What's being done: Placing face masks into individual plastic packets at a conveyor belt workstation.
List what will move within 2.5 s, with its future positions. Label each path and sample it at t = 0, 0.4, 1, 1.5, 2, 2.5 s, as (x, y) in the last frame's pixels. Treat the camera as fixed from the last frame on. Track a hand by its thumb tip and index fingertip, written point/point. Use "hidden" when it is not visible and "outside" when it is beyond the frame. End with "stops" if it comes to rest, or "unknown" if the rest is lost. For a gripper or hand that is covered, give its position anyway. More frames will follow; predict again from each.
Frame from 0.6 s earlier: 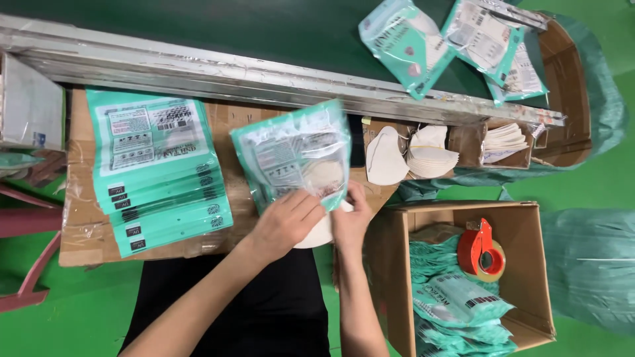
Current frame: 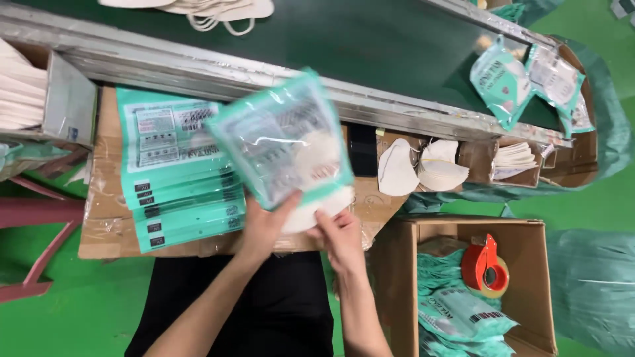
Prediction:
teal plastic mask packet: (283, 141) (299, 182) (330, 232) (308, 243) (319, 41) (278, 16)
left hand: (298, 194)/(296, 184) (315, 232)/(324, 207) (285, 221)/(279, 219) (286, 233)/(284, 230) (64, 130)/outside outside
right hand: (323, 212)/(317, 202) (336, 210)/(340, 192) (382, 199)/(382, 195) (347, 198)/(348, 201) (328, 56)/(338, 23) (21, 148)/outside

